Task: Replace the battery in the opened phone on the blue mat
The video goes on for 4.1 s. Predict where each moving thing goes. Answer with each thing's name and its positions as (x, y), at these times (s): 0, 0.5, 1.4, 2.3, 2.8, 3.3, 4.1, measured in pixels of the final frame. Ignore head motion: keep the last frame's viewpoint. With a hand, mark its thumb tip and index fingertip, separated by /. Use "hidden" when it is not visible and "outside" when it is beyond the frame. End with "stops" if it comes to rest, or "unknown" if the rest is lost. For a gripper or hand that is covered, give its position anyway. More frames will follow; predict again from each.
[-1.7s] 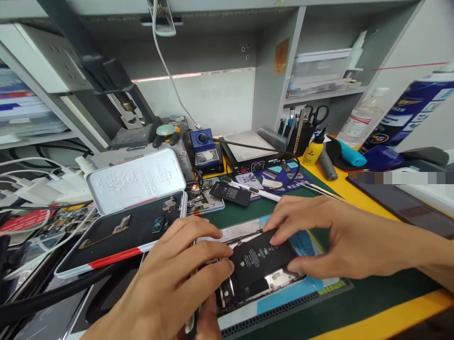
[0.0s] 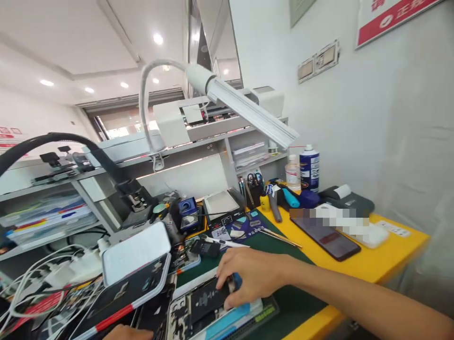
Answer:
black phone battery: (210, 298) (220, 286) (223, 271) (227, 252) (224, 240) (227, 234) (226, 237)
phone logic board: (120, 289) (120, 289) (226, 299) (233, 292) (210, 275) (201, 269) (231, 297)
left hand: (183, 338)/(191, 317) (114, 269)/(115, 275) (198, 308)/(219, 297) (215, 300)/(225, 291) (190, 276)/(203, 276) (207, 269)/(207, 276) (212, 306)/(229, 295)
right hand: (257, 295)/(248, 276) (240, 305)/(229, 282) (237, 279)/(229, 266) (240, 257)/(233, 249) (240, 248)/(235, 239) (238, 237)/(236, 234) (238, 241)/(235, 235)

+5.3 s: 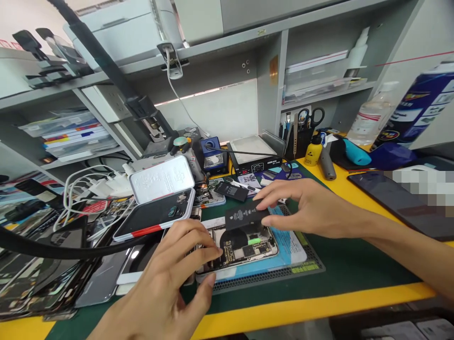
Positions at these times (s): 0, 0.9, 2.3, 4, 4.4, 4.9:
black phone battery: (247, 216) (245, 199) (246, 204) (234, 189) stops
phone logic board: (240, 253) (242, 249) (232, 254) (228, 252) (229, 253) (230, 256)
left hand: (207, 272)/(226, 264) (232, 254)/(231, 257) (209, 259)/(218, 251) (205, 254)/(216, 259) (207, 253)/(217, 257) (199, 240)/(210, 244)
right hand: (263, 223)/(255, 212) (264, 205)/(261, 198) (258, 211)/(256, 205) (243, 248)/(252, 250) (245, 252)/(247, 256) (247, 255)/(249, 259)

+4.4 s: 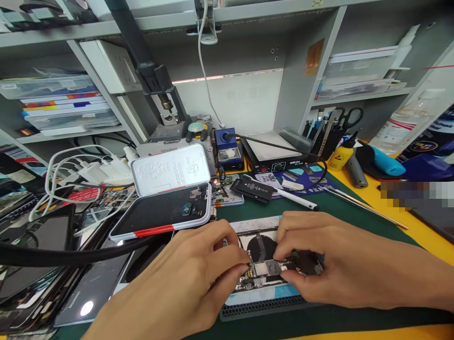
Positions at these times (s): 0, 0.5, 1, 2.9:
phone logic board: (265, 269) (264, 272) (261, 273) (255, 276)
left hand: (241, 269)/(250, 273) (229, 251)/(240, 256) (222, 254)/(235, 257) (213, 260)/(232, 263)
right hand: (285, 268)/(288, 274) (287, 272)/(291, 278) (283, 273)/(283, 277) (279, 287)/(264, 275)

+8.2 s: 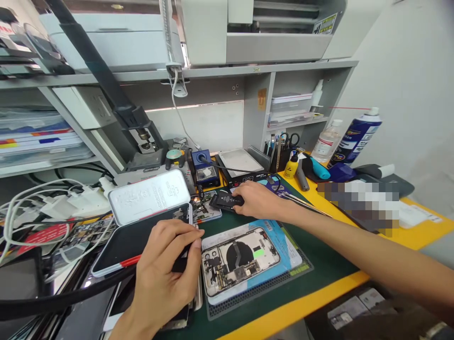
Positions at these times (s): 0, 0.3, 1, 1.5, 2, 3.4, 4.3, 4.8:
black phone battery: (228, 201) (234, 201) (247, 246) (241, 247) stops
left hand: (194, 241)/(210, 238) (200, 241)/(215, 241) (205, 258)/(226, 265) (208, 265)/(228, 272) (211, 265)/(231, 273) (222, 275)/(232, 270) (224, 272)/(234, 270) (227, 270)/(236, 270)
right hand: (238, 208)/(231, 204) (248, 209)/(238, 203) (263, 250)/(254, 250) (257, 251)/(250, 252) (257, 251)/(253, 253) (264, 250)/(257, 258) (260, 250)/(256, 260) (259, 250)/(262, 264)

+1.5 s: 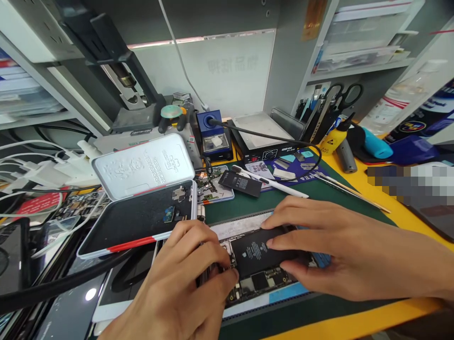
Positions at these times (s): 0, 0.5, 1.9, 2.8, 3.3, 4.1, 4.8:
black phone battery: (262, 250) (262, 251) (258, 252) (258, 251) (258, 251) (272, 251) (267, 247)
left hand: (216, 272)/(244, 289) (219, 272)/(249, 288) (234, 283)/(248, 277) (238, 287)/(251, 281) (243, 282)/(254, 280) (261, 289)/(290, 291) (258, 277)/(282, 279)
right hand: (289, 261)/(277, 258) (289, 262)/(281, 261) (297, 258)/(285, 267) (291, 257)/(284, 269) (291, 259)/(292, 275) (301, 258)/(305, 282) (297, 257)/(301, 276)

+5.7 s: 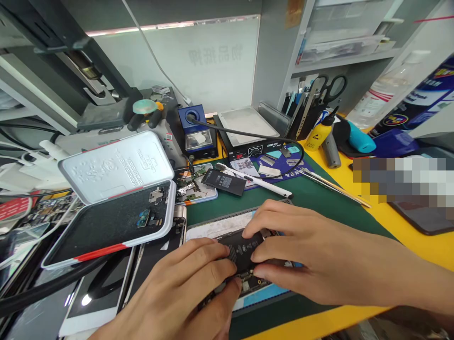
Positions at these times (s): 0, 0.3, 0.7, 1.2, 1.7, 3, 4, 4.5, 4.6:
black phone battery: (243, 250) (237, 252) (239, 252) (238, 253) (237, 255) (235, 259) (249, 271) (250, 259) (251, 257)
left hand: (229, 286)/(249, 291) (226, 291)/(249, 300) (218, 287)/(240, 296) (221, 283)/(236, 298) (208, 320)/(239, 322) (205, 308)/(238, 307) (229, 292)/(250, 284) unknown
right hand: (260, 263)/(261, 274) (258, 262)/(264, 275) (259, 266)/(262, 279) (260, 269)/(263, 281) (260, 269)/(255, 279) (261, 275)/(254, 284) (268, 268)/(264, 260) (269, 264)/(265, 256) (271, 261)/(268, 257)

